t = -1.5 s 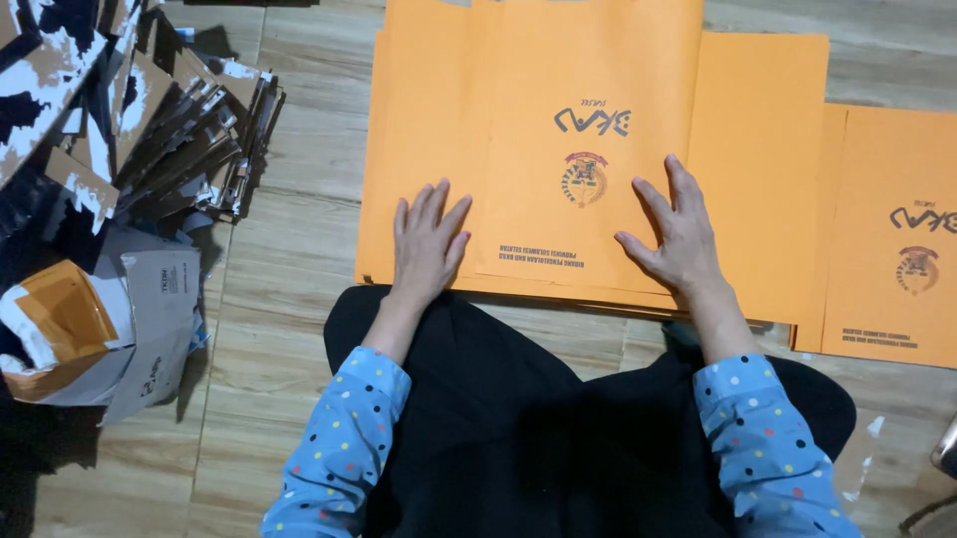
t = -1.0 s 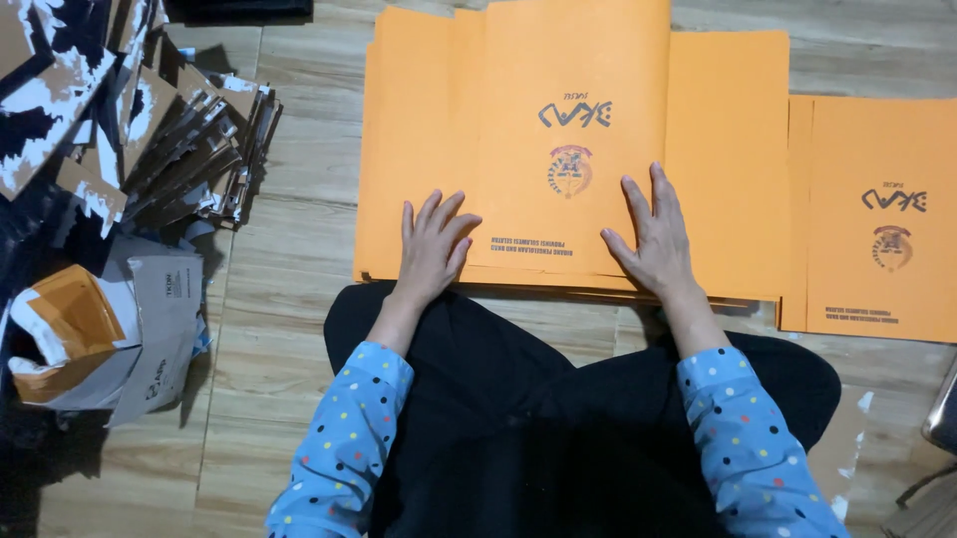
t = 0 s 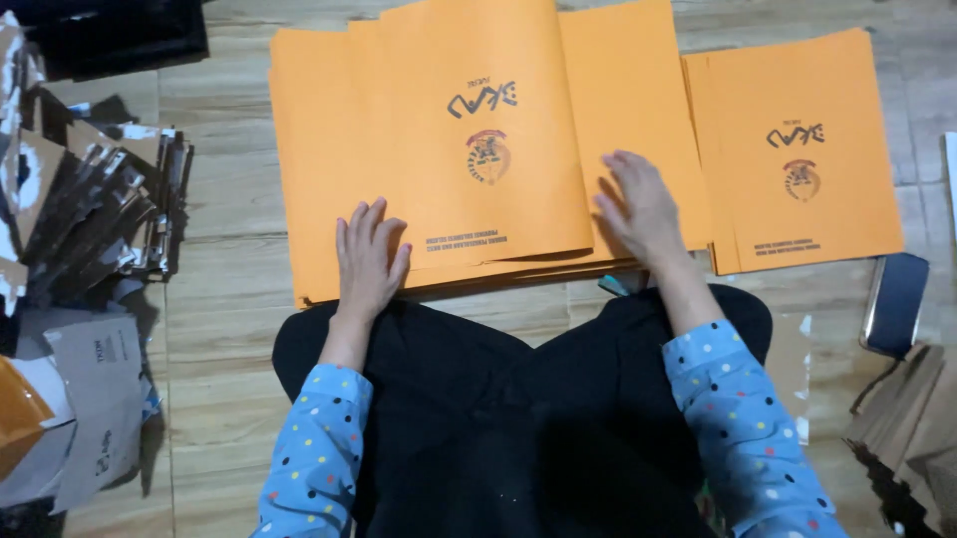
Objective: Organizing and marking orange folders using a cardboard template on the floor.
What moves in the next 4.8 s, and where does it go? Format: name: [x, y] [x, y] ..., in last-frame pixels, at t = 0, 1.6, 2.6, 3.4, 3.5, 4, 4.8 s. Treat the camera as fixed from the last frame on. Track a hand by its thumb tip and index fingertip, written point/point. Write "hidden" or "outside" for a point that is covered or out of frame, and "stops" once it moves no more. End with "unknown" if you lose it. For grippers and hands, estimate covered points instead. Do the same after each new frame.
cardboard template strip: hidden [761, 213] [404, 245] [359, 190] [384, 205] stops
left hand: [408, 245]/[403, 226] [387, 238]/[401, 237] [398, 238]/[385, 240] [374, 202]/[382, 208] [396, 207]/[404, 205] [415, 262]/[393, 214] [409, 288]/[389, 221]
right hand: [603, 199]/[611, 165] [818, 151]/[822, 142] [438, 176]/[431, 167] [473, 200]/[468, 173] [472, 199]/[470, 173] [513, 227]/[526, 170] [562, 231]/[527, 209]

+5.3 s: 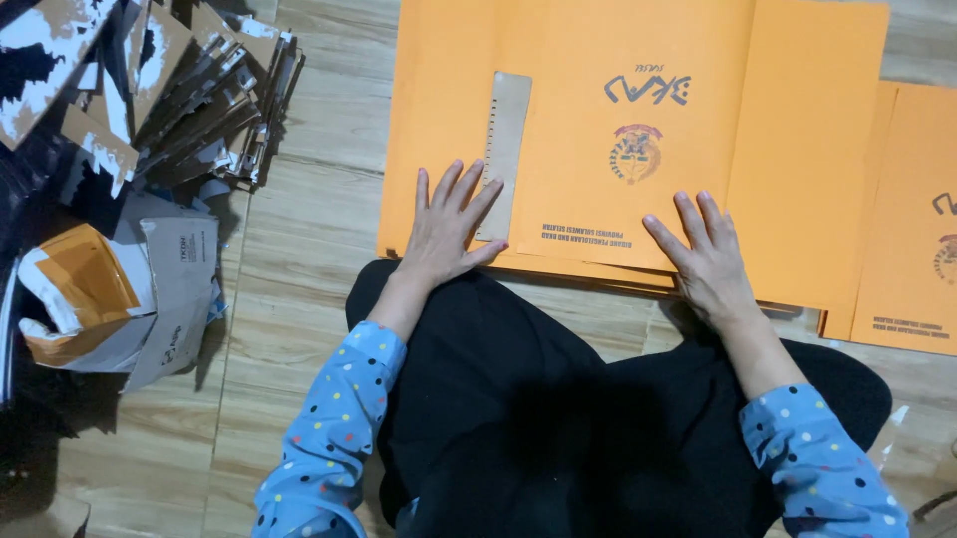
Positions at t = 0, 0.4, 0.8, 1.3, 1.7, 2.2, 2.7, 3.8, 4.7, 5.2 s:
left hand: [508, 242]/[501, 181] [501, 243]/[497, 186] [501, 241]/[495, 185] [472, 197]/[488, 171] [512, 199]/[476, 164] [511, 210]/[478, 177] [511, 215]/[475, 186] [508, 258]/[501, 183] stops
right hand: [678, 251]/[647, 219] [679, 254]/[658, 214] [650, 273]/[638, 220] [652, 270]/[639, 218] [651, 269]/[640, 218] [651, 266]/[638, 219] [652, 266]/[639, 217] [666, 247]/[633, 220] [641, 250]/[630, 225] [640, 257]/[629, 227]

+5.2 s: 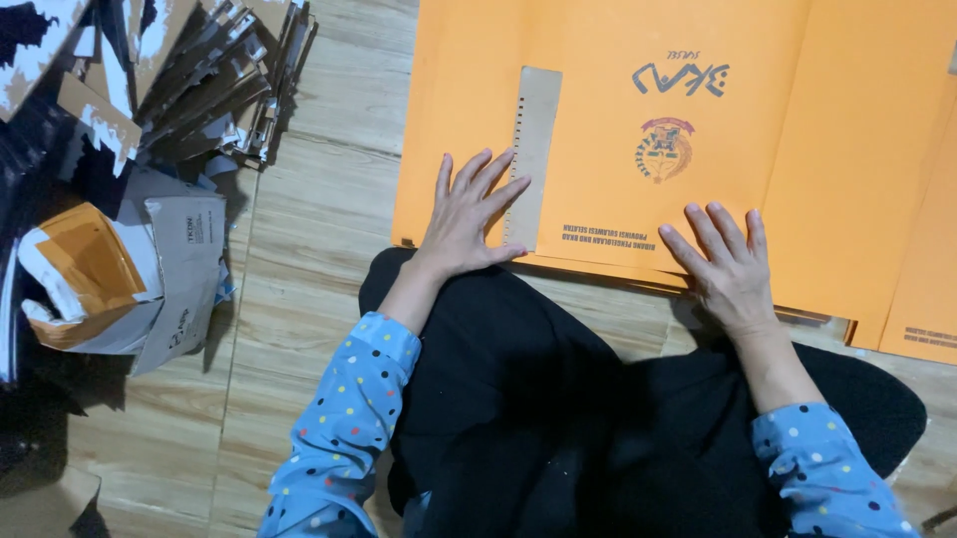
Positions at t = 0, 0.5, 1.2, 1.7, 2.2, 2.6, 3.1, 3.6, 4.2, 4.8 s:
left hand: [530, 253]/[530, 181] [525, 252]/[525, 177] [527, 252]/[527, 176] [527, 253]/[526, 180] [521, 257]/[521, 203] [512, 255]/[516, 209] [513, 251]/[515, 212] [525, 213]/[518, 173] [541, 216]/[544, 145] [542, 215]/[563, 149]

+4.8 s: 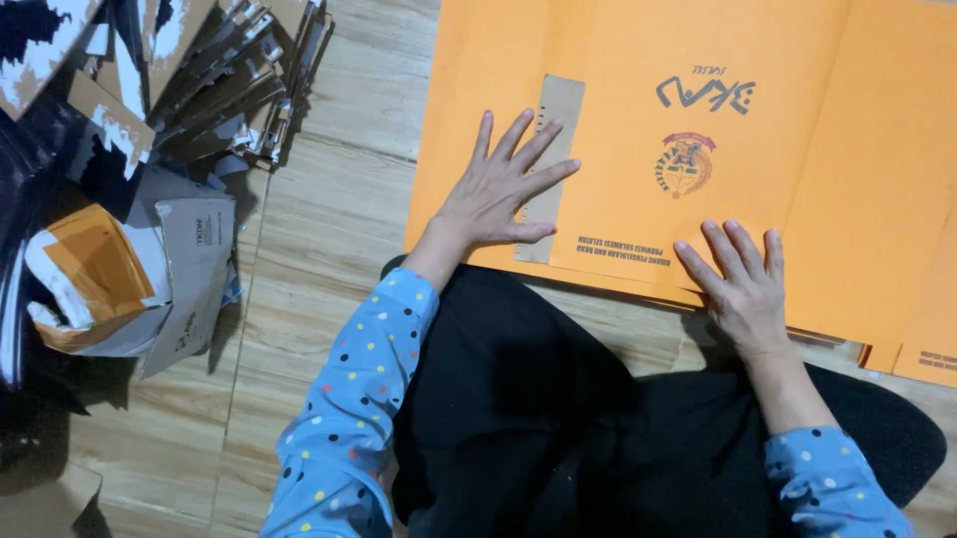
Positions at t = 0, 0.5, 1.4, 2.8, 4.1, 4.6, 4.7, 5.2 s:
left hand: [557, 228]/[581, 163] [562, 230]/[570, 169] [565, 230]/[567, 169] [565, 228]/[567, 170] [567, 230]/[569, 166] [567, 230]/[557, 171] stops

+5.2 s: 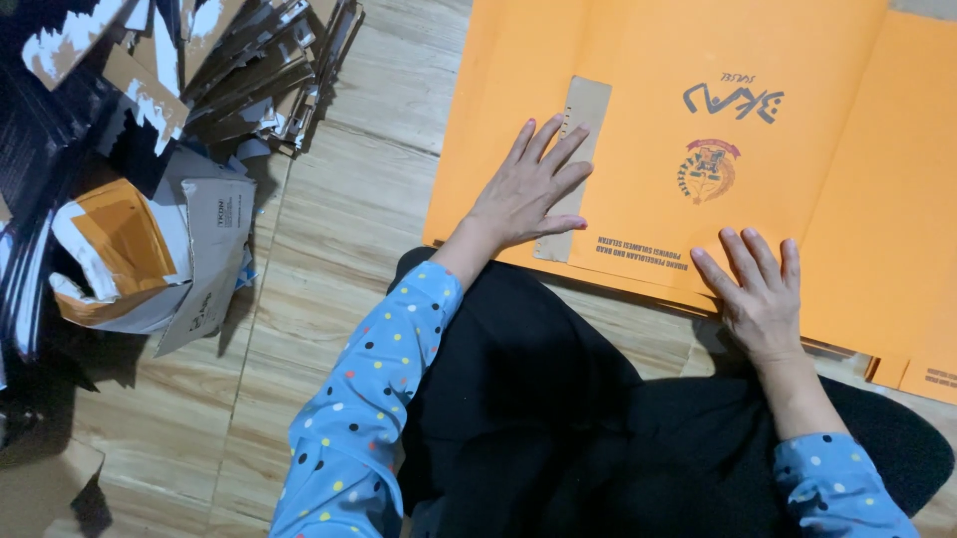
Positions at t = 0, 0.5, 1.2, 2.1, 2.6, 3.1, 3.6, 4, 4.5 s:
left hand: [587, 224]/[579, 175] [548, 227]/[589, 169] [539, 234]/[587, 168] [540, 234]/[590, 167] [540, 234]/[589, 167] [540, 234]/[590, 166] [579, 249]/[581, 178] [579, 249]/[583, 177] [571, 234]/[588, 179]
right hand: [707, 279]/[697, 249] [706, 277]/[697, 249] [711, 272]/[697, 249] [701, 278]/[697, 249] [705, 270]/[697, 250] [707, 276]/[698, 249] [706, 280]/[697, 251] [704, 291]/[693, 253] [699, 301]/[698, 250]

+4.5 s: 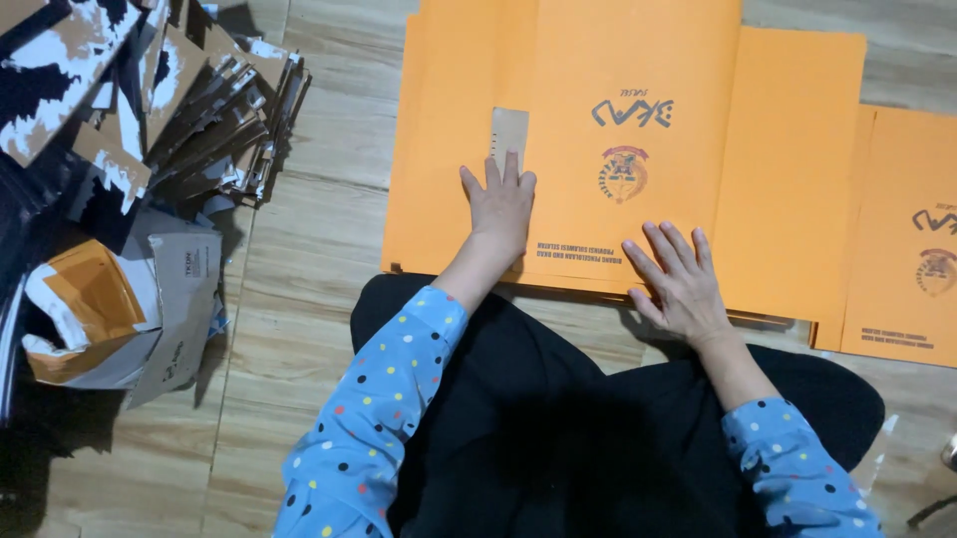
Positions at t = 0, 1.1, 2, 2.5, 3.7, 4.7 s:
cardboard template strip: [504, 191] [503, 193] [503, 193] [503, 193] [436, 175] [424, 186]
left hand: [514, 246]/[520, 195] [562, 218]/[592, 191] [622, 237]/[630, 211] [614, 267]/[621, 213] [453, 159]/[456, 130] [641, 217]/[634, 168]
right hand: [629, 288]/[620, 243] [607, 303]/[627, 240] [623, 296]/[630, 239] [626, 243]/[627, 218] [601, 207]/[606, 165] [608, 223]/[615, 179]

